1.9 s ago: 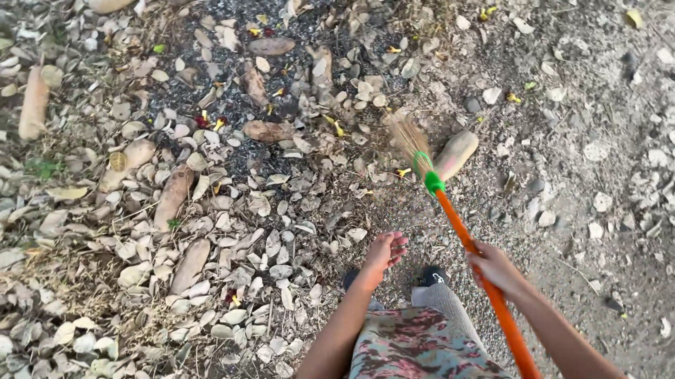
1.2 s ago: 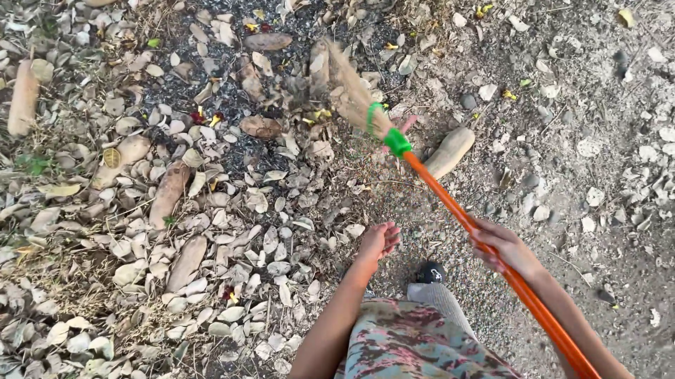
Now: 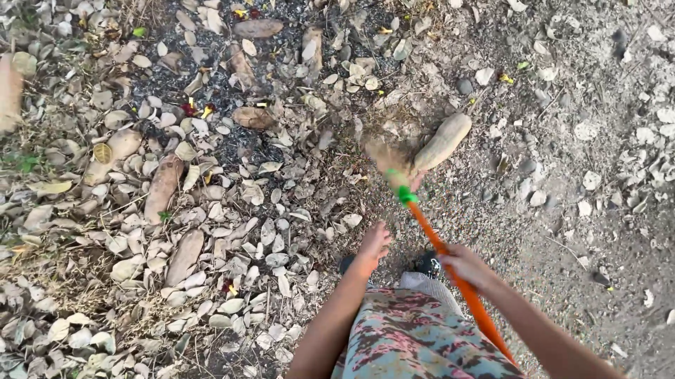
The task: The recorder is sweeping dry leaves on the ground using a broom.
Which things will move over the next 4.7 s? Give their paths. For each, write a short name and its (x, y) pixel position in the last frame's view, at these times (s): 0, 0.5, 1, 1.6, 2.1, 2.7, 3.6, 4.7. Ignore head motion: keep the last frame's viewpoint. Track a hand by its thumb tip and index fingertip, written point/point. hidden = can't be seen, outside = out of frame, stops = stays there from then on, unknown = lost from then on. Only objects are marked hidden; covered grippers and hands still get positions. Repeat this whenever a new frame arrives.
straw broom with orange handle: (437, 242) (411, 204) (361, 194) (382, 312) (403, 231) (417, 224) (434, 193) (443, 201)
left hand: (383, 221)/(388, 224) (406, 191)/(414, 197) (389, 201)/(384, 197) (350, 306)/(356, 305) (379, 267)/(386, 260) (387, 276)/(391, 269) (403, 278)/(403, 271) (401, 253)/(403, 243)
right hand: (439, 257)/(434, 257) (434, 236)/(424, 217) (446, 255)/(431, 224) (398, 319)/(389, 319) (412, 238)/(406, 238) (422, 229)/(420, 231) (440, 203)/(434, 202) (451, 211)/(437, 202)

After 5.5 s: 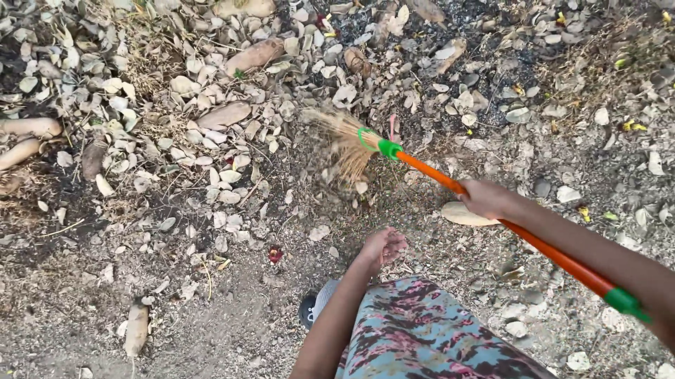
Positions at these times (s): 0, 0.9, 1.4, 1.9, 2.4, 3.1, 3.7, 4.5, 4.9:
straw broom with orange handle: (464, 193) (456, 197) (390, 250) (406, 189) (330, 210) (269, 211) (292, 178) (288, 169) (259, 203)
left hand: (388, 227)/(397, 229) (402, 208)/(412, 210) (355, 223)/(371, 230) (333, 230)/(342, 226) (309, 212)/(317, 211) (252, 188)/(261, 190) (299, 183)/(298, 175) (244, 181)/(255, 182) (245, 187)/(256, 191)
right hand: (463, 201)/(458, 196) (453, 204)/(449, 198) (404, 262)/(395, 243) (410, 205)/(406, 195) (336, 220)/(333, 216) (261, 213)/(259, 210) (296, 219)/(310, 203) (290, 201)/(304, 186) (250, 204)/(255, 193)

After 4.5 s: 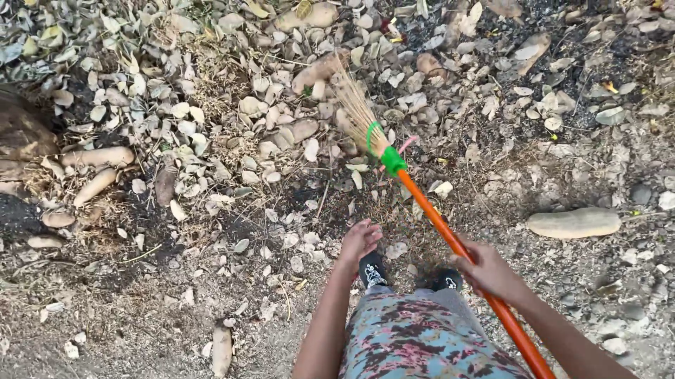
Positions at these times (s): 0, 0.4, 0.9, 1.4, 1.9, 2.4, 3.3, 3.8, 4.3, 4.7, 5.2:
straw broom with orange handle: (435, 218) (382, 245) (469, 212) (447, 247) (453, 235) (507, 223) (577, 262) (562, 298) (567, 343) outside outside
left hand: (364, 222)/(370, 220) (354, 223)/(362, 225) (373, 227)/(379, 221) (389, 226)/(395, 231) (384, 221)/(392, 221) (412, 227)/(418, 228) (436, 244)/(442, 247) (483, 258)/(490, 263) (484, 289)/(495, 290) (432, 369)/(435, 369) outside
right hand: (449, 256)/(452, 235) (393, 256)/(389, 240) (474, 237)/(472, 224) (445, 253)/(439, 239) (470, 277)/(470, 250) (500, 241)/(493, 231) (572, 275)/(567, 250) (557, 307)/(546, 283) (613, 378)/(598, 369) outside outside

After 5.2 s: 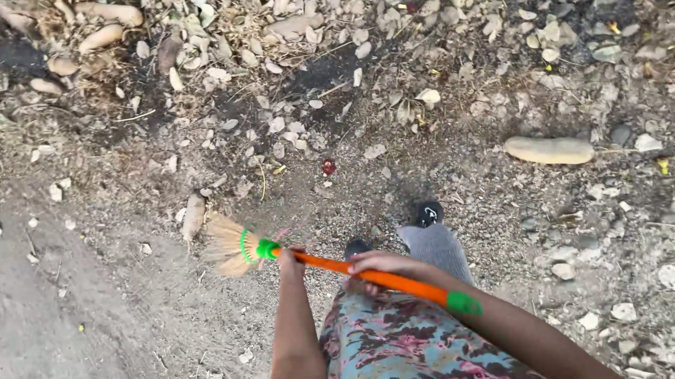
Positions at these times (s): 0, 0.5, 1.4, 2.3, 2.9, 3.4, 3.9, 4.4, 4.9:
straw broom with orange handle: (337, 266) (458, 199) (453, 212) (550, 186) (593, 184) (598, 144) (577, 192) (610, 148) (576, 171)
left hand: (287, 241)/(292, 240) (427, 171)/(427, 176) (436, 186)/(435, 193) (512, 164)/(512, 166) (562, 158)/(562, 157) (580, 112)/(577, 111) (537, 162)/(540, 169) (590, 129)/(584, 126) (547, 151)/(547, 153)
right hand: (356, 271)/(350, 258) (479, 204)/(466, 198) (470, 214)/(472, 222) (577, 180)/(570, 186) (649, 203)/(620, 190) (627, 163)/(620, 147) (619, 191)/(594, 186) (650, 179)/(637, 153) (616, 174)/(595, 167)

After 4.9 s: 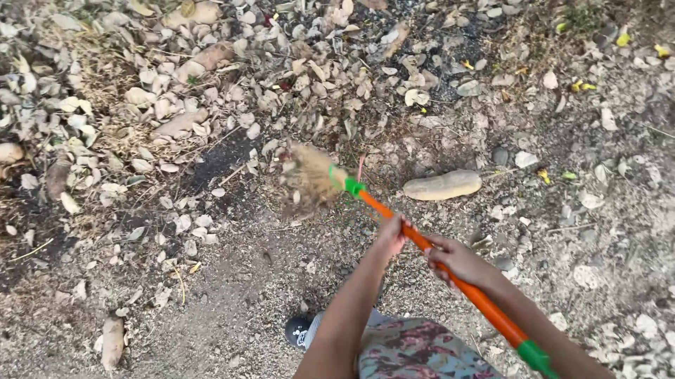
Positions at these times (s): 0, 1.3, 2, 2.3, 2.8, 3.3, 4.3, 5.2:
straw broom with orange handle: (418, 240) (358, 250) (254, 149) (168, 165) (211, 146) (194, 131) (175, 153) (143, 136)
left hand: (403, 214)/(403, 218) (337, 227)/(338, 232) (281, 155)/(278, 157) (182, 154)/(182, 158) (222, 134)/(225, 142) (202, 126)/(201, 133) (191, 143)/(192, 150) (151, 123)/(154, 131)
right hand: (428, 255)/(420, 243) (376, 264)/(367, 247) (270, 209)/(284, 186) (160, 185)/(167, 176) (197, 152)/(201, 152) (200, 141)/(198, 143) (155, 154)/(159, 157) (110, 127)/(117, 133)

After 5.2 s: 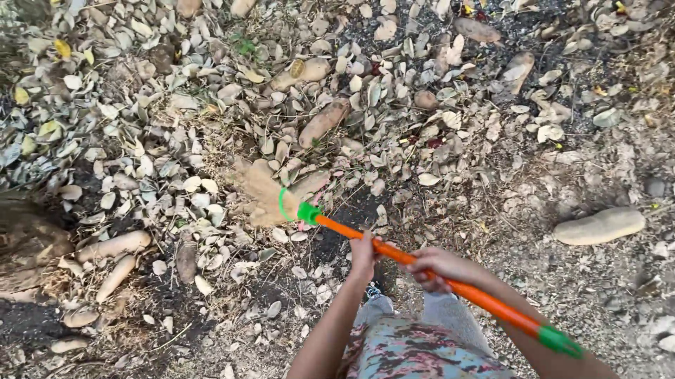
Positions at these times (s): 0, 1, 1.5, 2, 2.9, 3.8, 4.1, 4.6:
straw broom with orange handle: (401, 257) (386, 208) (350, 194) (367, 211) (366, 188) (380, 168) (369, 192) (367, 161)
left hand: (372, 228)/(376, 236) (384, 194)/(386, 202) (345, 190)/(347, 198) (331, 220)/(338, 218) (325, 212)/(329, 208) (331, 208)/(342, 205) (327, 215)/(339, 210) (321, 201)/(332, 198)
right hand: (410, 270)/(403, 270) (403, 245)/(399, 238) (379, 222)/(378, 224) (387, 247)/(382, 234) (380, 207)/(377, 211) (387, 188)/(387, 192) (377, 231)/(374, 222) (372, 187)/(369, 186)

